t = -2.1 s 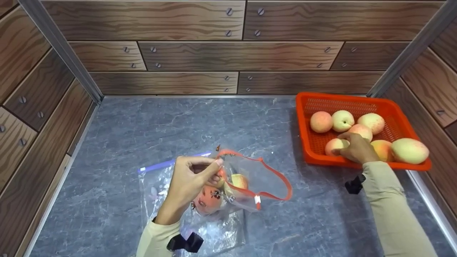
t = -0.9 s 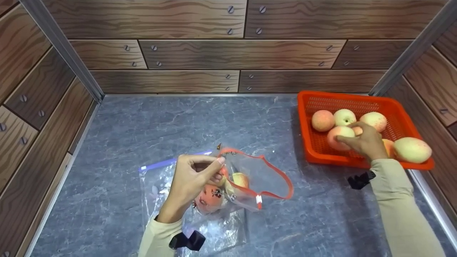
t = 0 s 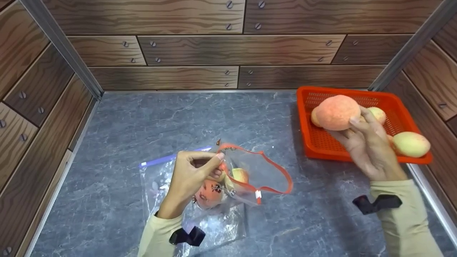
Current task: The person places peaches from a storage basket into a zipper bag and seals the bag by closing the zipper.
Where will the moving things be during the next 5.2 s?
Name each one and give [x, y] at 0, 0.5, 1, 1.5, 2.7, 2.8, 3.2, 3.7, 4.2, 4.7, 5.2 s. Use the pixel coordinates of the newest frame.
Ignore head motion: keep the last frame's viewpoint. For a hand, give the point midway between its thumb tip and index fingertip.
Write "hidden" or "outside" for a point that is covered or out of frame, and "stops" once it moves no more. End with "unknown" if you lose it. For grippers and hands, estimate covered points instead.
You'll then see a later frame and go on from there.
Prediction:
pink-orange peach: [338, 113] [308, 133] [286, 149] [270, 161] [251, 181] stops
pink and yellow creased peach: [359, 128] [359, 128] [359, 128] [359, 128] [359, 128] [359, 128] [359, 128] [359, 128] [359, 128] [355, 126] [348, 132]
right hand: [351, 114] [320, 130] [292, 152] [276, 164] [276, 164] [280, 161] [311, 134] [365, 99] [363, 120] [362, 134] [357, 136]

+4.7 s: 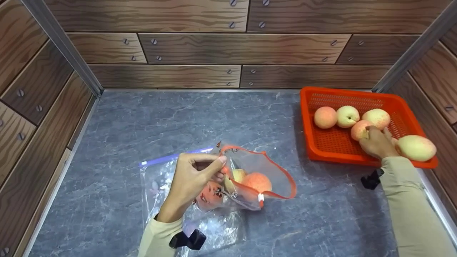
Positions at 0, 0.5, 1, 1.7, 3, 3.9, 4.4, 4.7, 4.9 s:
pink and yellow creased peach: [362, 131] [355, 137] [350, 141] [342, 143] [335, 139] [343, 124] [312, 142] [297, 150] [289, 153]
right hand: [366, 136] [361, 139] [361, 140] [347, 142] [338, 139] [354, 126] [321, 143] [307, 153] [301, 157]

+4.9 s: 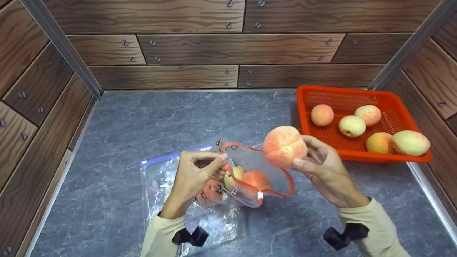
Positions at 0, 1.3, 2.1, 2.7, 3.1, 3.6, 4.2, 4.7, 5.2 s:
pink and yellow creased peach: [285, 147] [262, 164] [223, 189] stops
right hand: [297, 151] [275, 169] [304, 147] [356, 108] [367, 115] [354, 127] [355, 129] [356, 125] [357, 129]

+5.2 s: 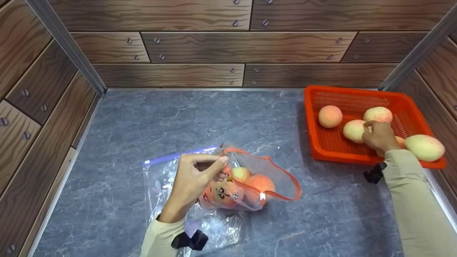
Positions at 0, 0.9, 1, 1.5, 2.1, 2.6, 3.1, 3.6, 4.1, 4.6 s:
pale yellow and pink peach: [355, 131] [344, 138] [344, 138] [341, 140] [339, 140] [346, 134] [353, 119] [341, 112] [311, 132] [281, 156]
right hand: [366, 132] [353, 136] [352, 137] [350, 139] [344, 140] [350, 133] [359, 121] [353, 119] [323, 141] [296, 164]

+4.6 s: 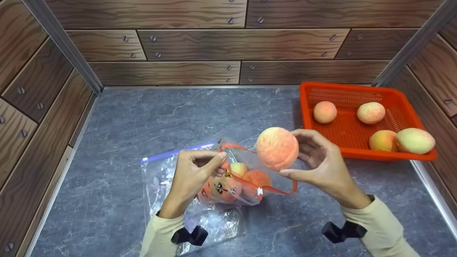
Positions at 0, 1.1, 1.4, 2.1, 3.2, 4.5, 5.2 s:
clear cartoon-print bag with orange zipper: [243, 176] [240, 177] [240, 177] [244, 177] [243, 178] [238, 176] [236, 161]
pink-orange peach: [256, 183] [256, 183] [256, 183] [256, 183] [256, 183] [254, 188] [255, 155]
pink and yellow creased peach: [226, 188] [226, 188] [226, 188] [226, 188] [226, 188] [227, 192] [241, 178]
pale yellow and pink peach: [277, 148] [262, 165] [261, 166] [246, 163] [246, 163] [242, 158] [228, 141]
left hand: [233, 160] [234, 160] [234, 160] [236, 159] [238, 158] [236, 142] [224, 124]
right hand: [291, 157] [276, 171] [275, 172] [296, 154] [263, 191] [264, 174] [271, 140]

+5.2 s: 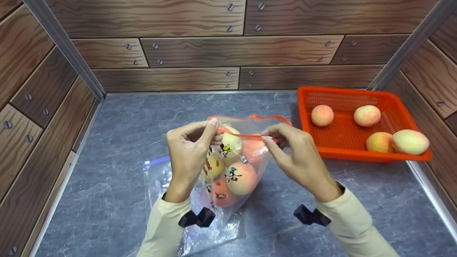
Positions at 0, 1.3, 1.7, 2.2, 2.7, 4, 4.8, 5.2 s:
clear cartoon-print bag with orange zipper: [236, 161] [244, 155] [248, 155] [250, 152] [246, 157] [233, 161] [240, 162] [234, 155]
pink and yellow creased peach: [241, 178] [261, 165] [266, 165] [268, 159] [260, 157] [248, 154] [249, 156] hidden
pale yellow and pink peach: [228, 143] [230, 140] [234, 140] [235, 137] [232, 140] [218, 147] [222, 144] [217, 140]
left hand: [225, 126] [192, 152] [212, 135] [211, 136] [204, 143] [194, 149] [244, 132] [282, 144]
right hand: [269, 141] [269, 129] [277, 127] [297, 123] [308, 129] [294, 143] [288, 140] [288, 141]

